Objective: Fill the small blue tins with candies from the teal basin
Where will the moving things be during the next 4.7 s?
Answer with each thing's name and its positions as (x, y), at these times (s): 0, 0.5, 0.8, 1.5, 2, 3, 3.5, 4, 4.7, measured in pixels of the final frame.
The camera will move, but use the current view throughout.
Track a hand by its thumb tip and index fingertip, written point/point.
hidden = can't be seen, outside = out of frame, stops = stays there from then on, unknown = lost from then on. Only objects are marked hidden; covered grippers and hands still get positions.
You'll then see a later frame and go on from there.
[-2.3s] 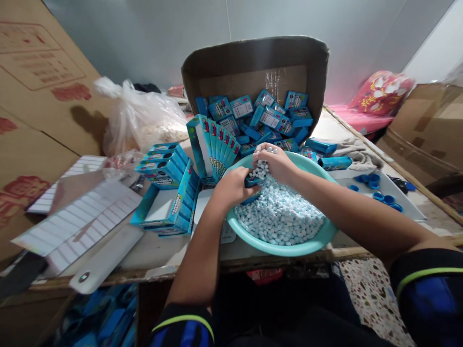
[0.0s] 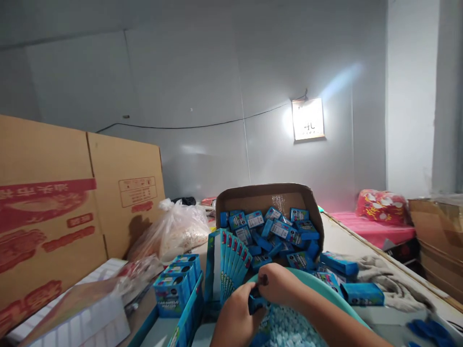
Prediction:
small blue candy tin: (256, 300) (257, 301) (257, 298) (258, 293) (261, 296) (255, 284) (259, 287) (265, 294) (271, 307)
left hand: (262, 314)/(261, 285) (262, 313)/(260, 285) (262, 312)/(260, 284) (262, 306)/(262, 284) (265, 301)/(259, 277) (259, 282)/(248, 263) (262, 283)/(253, 263) (270, 296)/(261, 270) (275, 310)/(268, 279)

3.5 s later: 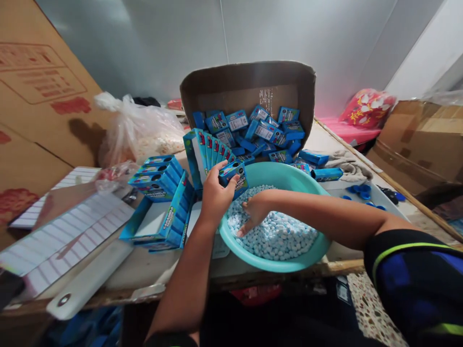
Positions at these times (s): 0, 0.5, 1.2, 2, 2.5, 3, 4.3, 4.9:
small blue candy tin: (234, 178) (240, 182) (245, 189) (242, 187) (241, 186) (242, 187) (194, 196) (207, 211)
left hand: (237, 175)/(227, 161) (245, 183)/(236, 166) (249, 191)/(243, 172) (248, 190)/(247, 181) (245, 185)/(245, 178) (246, 185)/(245, 176) (200, 198)/(187, 203) (258, 273)/(258, 274)

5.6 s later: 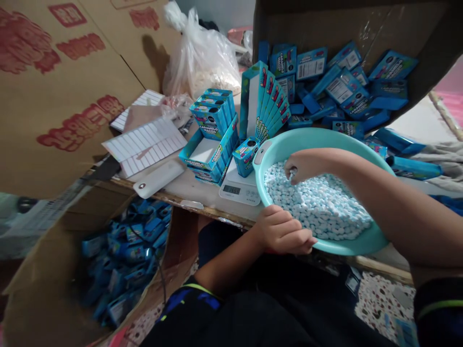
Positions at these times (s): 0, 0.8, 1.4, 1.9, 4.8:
small blue candy tin: (246, 157) (246, 157) (246, 157) (246, 157) (195, 118)
right hand: (293, 185)/(289, 181) (290, 170)/(287, 168) (290, 205)/(285, 196) (289, 173)/(288, 172) (183, 123)/(197, 110)

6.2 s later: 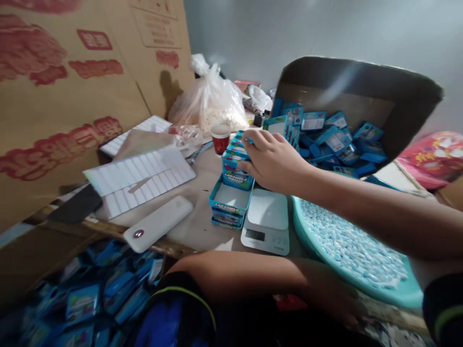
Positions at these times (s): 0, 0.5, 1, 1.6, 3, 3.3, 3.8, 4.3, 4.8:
small blue candy tin: (237, 168) (235, 158) stops
small blue candy tin: hidden hidden (318, 131) (350, 176) (332, 181) (334, 184) (342, 198) (338, 193) (343, 193)
right hand: (244, 161)/(246, 151) (326, 152)/(333, 144) (323, 134)/(326, 128) (349, 213)/(345, 194) (311, 231)/(306, 202) (317, 218)/(311, 205) (372, 158)/(370, 158) (371, 161)/(368, 161) (384, 158)/(371, 171)

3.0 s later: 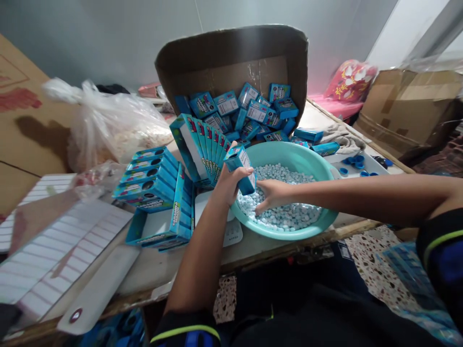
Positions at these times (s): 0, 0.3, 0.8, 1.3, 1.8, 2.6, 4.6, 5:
small blue candy tin: (241, 169) (243, 171) (256, 179) (252, 176) (256, 174) (258, 177) (246, 169) (255, 175)
left hand: (249, 168)/(242, 146) (261, 169)/(239, 149) (268, 182)/(258, 168) (268, 179)/(256, 167) (270, 177)/(258, 162) (268, 175)/(252, 154) (257, 167)/(245, 156) (266, 179)/(257, 166)
right hand: (255, 214)/(247, 189) (256, 201)/(252, 190) (262, 134)/(267, 131) (259, 138)/(262, 136) (256, 135)/(262, 147) (253, 137)/(254, 161) (264, 210)/(257, 199) (257, 154)/(261, 152)

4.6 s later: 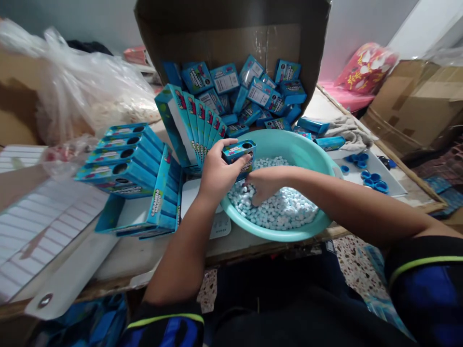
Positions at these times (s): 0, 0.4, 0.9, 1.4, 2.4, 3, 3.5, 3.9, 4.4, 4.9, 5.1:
small blue candy tin: (239, 158) (250, 166) (249, 167) (247, 159) (244, 163) (242, 159) (187, 161) (189, 180) (194, 194) (200, 189) (200, 189)
left hand: (252, 157)/(239, 143) (261, 171)/(253, 156) (264, 170)/(253, 153) (258, 160)/(245, 145) (258, 163)/(229, 128) (254, 161)/(234, 129) (202, 153)/(167, 121) (198, 177)/(178, 150) (204, 181)/(186, 155) (214, 183)/(203, 144) (179, 154)/(179, 138)
right hand: (256, 204)/(249, 192) (253, 142)/(258, 139) (248, 126)/(249, 134) (254, 116)/(253, 133) (248, 146)/(248, 151) (250, 142)/(243, 118) (240, 195)/(235, 174) (247, 205)/(240, 186) (250, 191)/(247, 185) (250, 187)/(246, 180) (247, 184)/(245, 177)

